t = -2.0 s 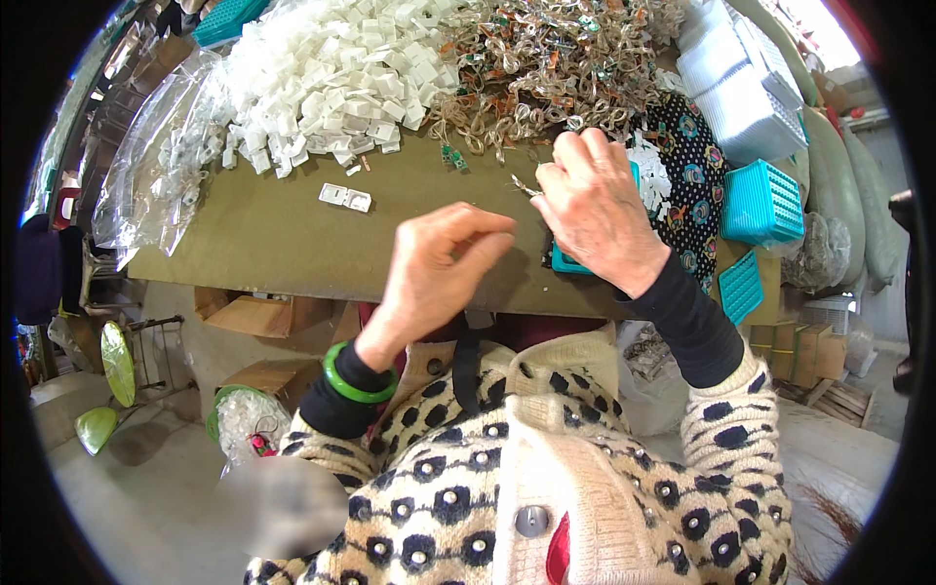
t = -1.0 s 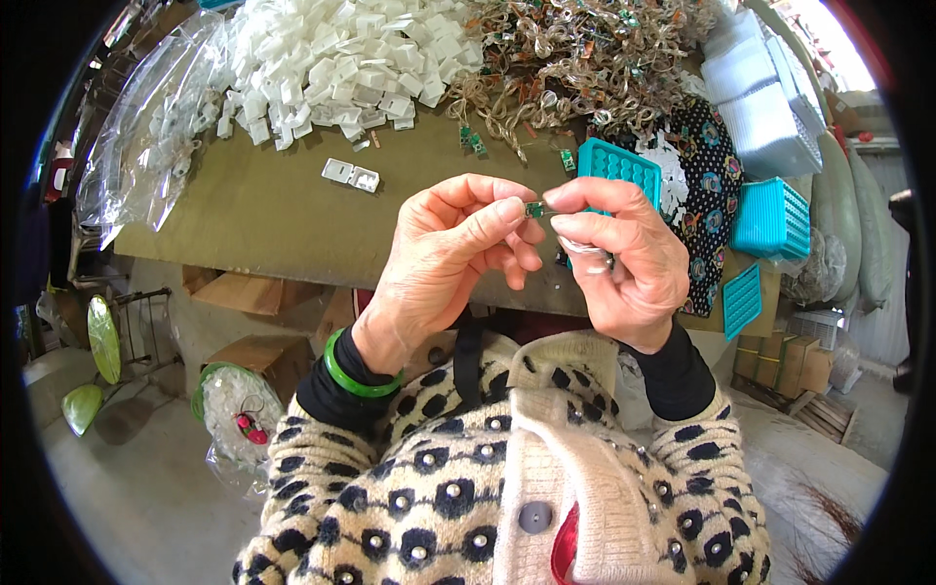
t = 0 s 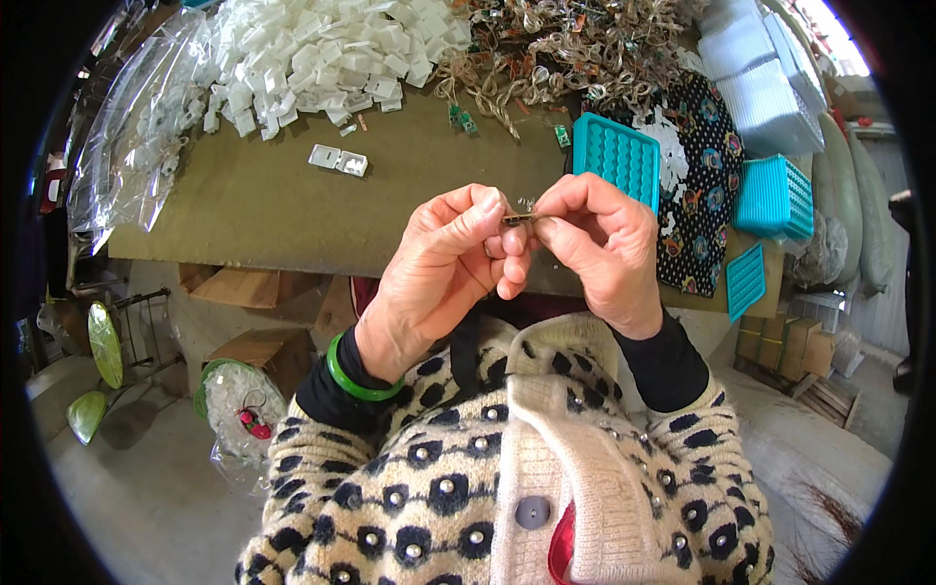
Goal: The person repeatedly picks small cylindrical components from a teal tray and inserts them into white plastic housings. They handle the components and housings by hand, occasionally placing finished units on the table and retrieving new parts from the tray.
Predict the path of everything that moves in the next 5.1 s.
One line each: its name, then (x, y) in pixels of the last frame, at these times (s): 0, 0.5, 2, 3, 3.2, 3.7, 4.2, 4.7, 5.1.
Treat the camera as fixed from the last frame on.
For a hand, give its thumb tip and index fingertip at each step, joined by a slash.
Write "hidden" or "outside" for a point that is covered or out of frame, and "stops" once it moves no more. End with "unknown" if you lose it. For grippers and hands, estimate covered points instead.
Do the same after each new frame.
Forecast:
white hinged plastic housing: (338, 161) (338, 161) (500, 172) (493, 178) (502, 188) (488, 184) (507, 206) (552, 233) (575, 232)
small green circuit board with wire: (519, 216) (505, 228) (534, 199) (507, 203) (511, 202) (499, 205) (497, 224) (533, 240) (557, 242)
left hand: (482, 190)/(505, 214) (477, 195)/(487, 230) (488, 199)/(499, 162) (504, 215)/(488, 187) (509, 208)/(494, 186) (489, 201)/(484, 171) (490, 226)/(497, 206) (540, 252)/(546, 234) (557, 255)/(563, 232)
right hand: (542, 226)/(544, 223) (529, 232)/(532, 221) (550, 207)/(552, 194) (538, 224)/(533, 214) (542, 217)/(536, 216) (520, 225)/(528, 219) (626, 228)/(634, 216) (614, 233)/(627, 229) (626, 246)/(630, 234)

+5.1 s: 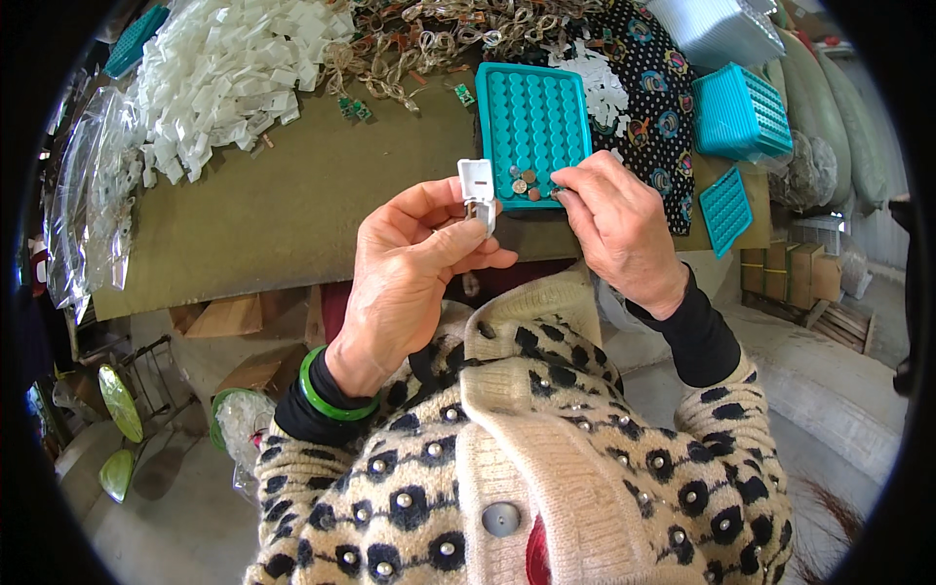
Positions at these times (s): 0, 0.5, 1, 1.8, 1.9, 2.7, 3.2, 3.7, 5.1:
white hinged plastic housing: (478, 195) (483, 183) (490, 185) (471, 178) (473, 178) (483, 182) (486, 197) (473, 192) (463, 223)
silver button cell batteries: (557, 193) (544, 193) (500, 204) (479, 206) (480, 205) (487, 215) (480, 213) (472, 211) hidden
silver button cell battery: hidden hidden hidden (527, 179) (528, 180) (488, 196) (479, 196) (469, 195) hidden
left hand: (473, 224)/(477, 197) (482, 219)/(478, 179) (489, 222)/(483, 188) (450, 194)/(468, 171) (450, 194)/(470, 169) (458, 210)/(470, 181) (470, 236)/(474, 200) (441, 208)/(457, 183) (434, 218)/(436, 199)
right hand: (565, 196)/(564, 182) (558, 196)/(559, 185) (518, 204)/(513, 189) (542, 185)/(539, 169) (541, 184)/(538, 169) (503, 201)/(499, 184) (491, 210)/(487, 168) (491, 169)/(489, 149) (462, 254)/(452, 203)

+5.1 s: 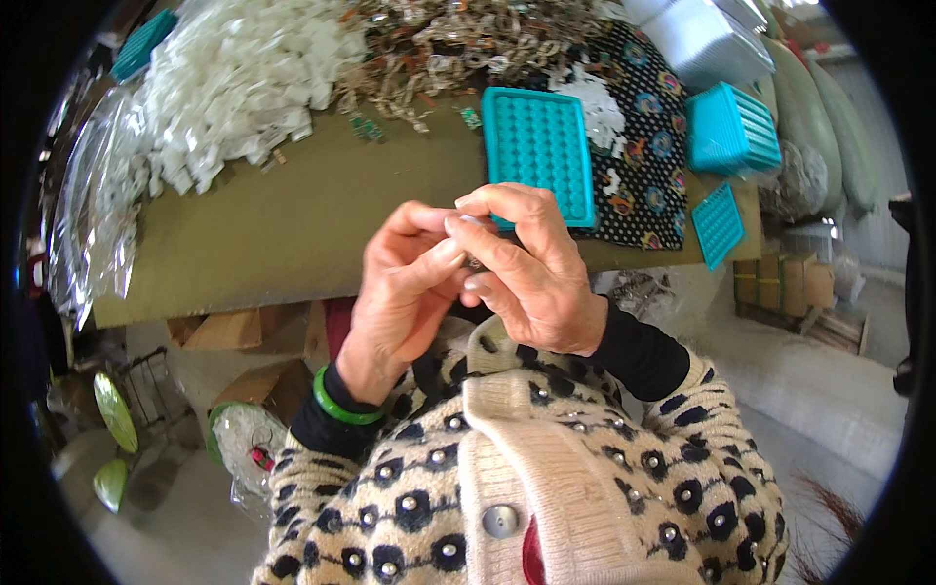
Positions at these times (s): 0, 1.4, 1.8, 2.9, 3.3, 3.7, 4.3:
white hinged plastic housing: (472, 241) (484, 235) (484, 238) (454, 221) (444, 223) (406, 233) (390, 231)
small green and orange circuit board with wire: (471, 117) (471, 117) (471, 117) (435, 108) (422, 105) (425, 167) (439, 195)
left hand: (445, 237)/(446, 218) (459, 230)/(477, 204) (460, 226)/(479, 208) (438, 205)/(452, 196) (426, 202)/(450, 191) (395, 195)/(419, 165) (438, 212)/(434, 193)
right hand: (471, 271)/(464, 222) (518, 222)/(525, 214) (505, 226)/(506, 222) (429, 128)/(441, 119) (437, 114)/(442, 111) (513, 122)/(506, 129) (554, 190)/(529, 171)

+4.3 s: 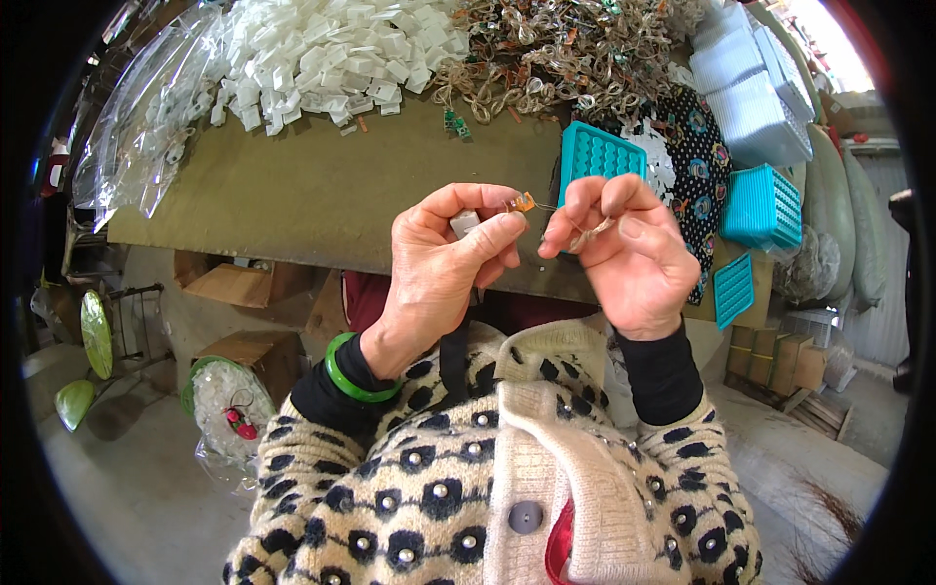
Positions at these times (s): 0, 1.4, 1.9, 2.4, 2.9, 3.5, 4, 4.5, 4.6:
white hinged plastic housing: (465, 224) (481, 251) (485, 262) hidden hidden hidden (469, 217) (463, 219) (470, 231)
small green and orange circuit board with wire: (521, 203) (507, 218) (514, 231) (501, 223) (516, 218) (513, 179) (551, 150) (553, 168) (542, 172)
white hinged plastic housing: hidden hidden hidden hidden hidden (400, 115) (506, 222) (515, 207) (514, 216)
left hand: (516, 218)/(514, 200) (477, 199)/(489, 224) (487, 213)/(504, 230) (474, 208)/(484, 231) (347, 130)/(343, 115) (396, 147)/(382, 134) (493, 226)/(502, 195) (495, 217)/(506, 192) (506, 234)/(516, 209)
right hand: (629, 225)/(610, 203) (532, 231)/(535, 231) (535, 230)/(538, 230) (524, 232)/(525, 217) (521, 232)/(526, 220) (530, 186)/(519, 180) (567, 155)/(554, 150) (563, 174)/(551, 170) (555, 179)/(545, 172)

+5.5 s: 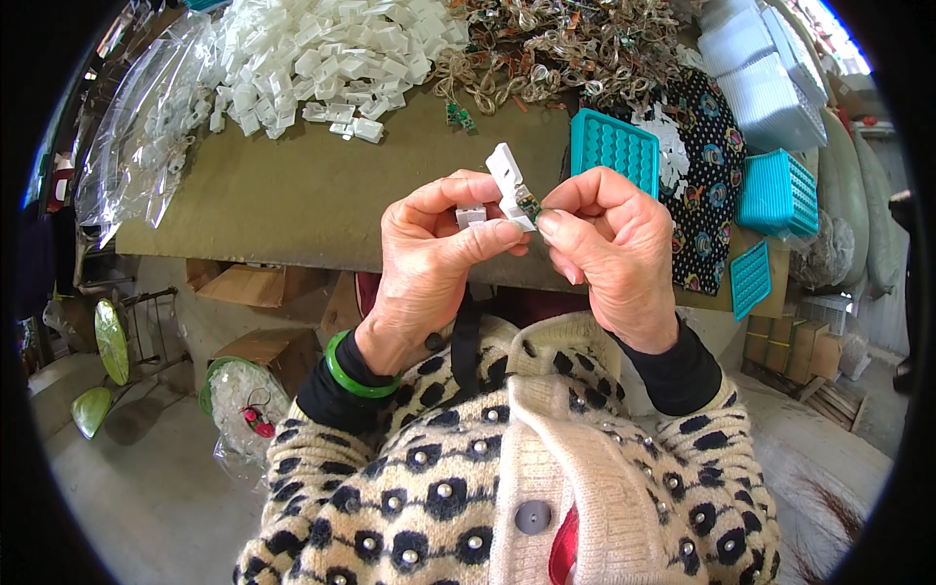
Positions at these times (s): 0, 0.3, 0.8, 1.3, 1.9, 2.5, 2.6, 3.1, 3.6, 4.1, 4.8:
white hinged plastic housing: (471, 216) (470, 218) (464, 212) (457, 223) (445, 234) (480, 244) (488, 243) (495, 244) (502, 235) (509, 241) (517, 245)
small green and orange circuit board with wire: (528, 206) (527, 209) (515, 210) (501, 209) (484, 223) (511, 238) (512, 234) (510, 249) (538, 229) (544, 228) (552, 230)
white hinged plastic housing: (509, 186) (510, 187) (494, 181) (487, 189) (477, 205) (516, 224) (520, 224) (515, 243) (547, 215) (554, 212) (564, 213)
silver button cell batteries: hidden hidden hidden hidden hidden (598, 207) (608, 208) (603, 239) (642, 198) (624, 211) (593, 222)
left hand: (508, 232)/(499, 188) (513, 236)/(503, 192) (505, 218)/(491, 192) (498, 213)/(486, 192) (481, 232)/(473, 194) (500, 241)/(506, 220) (509, 242)/(515, 218) (510, 260)/(519, 236) (533, 240)/(544, 208) (544, 243)/(547, 207) (557, 247)/(556, 211)
right hand: (542, 218)/(546, 211) (541, 215)/(539, 211) (536, 228)/(540, 215) (527, 221)/(537, 215) (504, 249)/(506, 245) (605, 213)/(613, 206) (615, 215)/(623, 211) (611, 247)/(613, 237) (641, 211)/(645, 196) (624, 220)/(633, 212) (572, 245)/(579, 231)

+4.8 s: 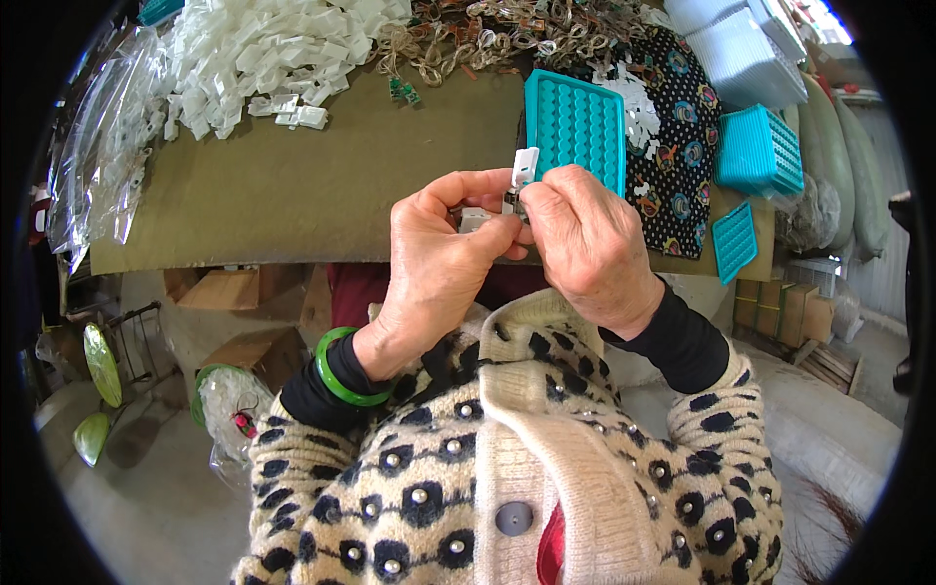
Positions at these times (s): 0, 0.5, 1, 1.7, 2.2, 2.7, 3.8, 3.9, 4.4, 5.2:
white hinged plastic housing: (474, 219) (476, 220) (477, 230) (478, 244) (474, 229) (470, 212) (468, 215) (466, 208) hidden hidden
white hinged plastic housing: (522, 181) (523, 182) (506, 180) (520, 175) (523, 178) (530, 186) (518, 201) (516, 208) (516, 226) (501, 211)
silver button cell batteries: (556, 188) (524, 201) (525, 203) (526, 205) (523, 213) (523, 214) (522, 218) hidden hidden hidden
silver button cell battery: hidden hidden (558, 199) (554, 189) (526, 193) (524, 196) (519, 203) hidden hidden hidden
left hand: (517, 218)/(514, 179) (522, 215)/(519, 185) (495, 193)/(502, 179) (495, 196)/(505, 170) (494, 205)/(508, 178) (502, 217)/(502, 183) (491, 216)/(494, 187) (486, 207)/(488, 182) (479, 209)/(492, 217) (480, 211)/(494, 182)
right hand: (533, 215)/(539, 199) (538, 202)/(538, 188) (571, 202)/(568, 189) (565, 194)/(577, 185) (538, 199)/(546, 183) (536, 210)/(544, 193) (533, 183)/(526, 166) (512, 214)/(502, 179) (485, 227)/(501, 188) (636, 199)/(635, 185)

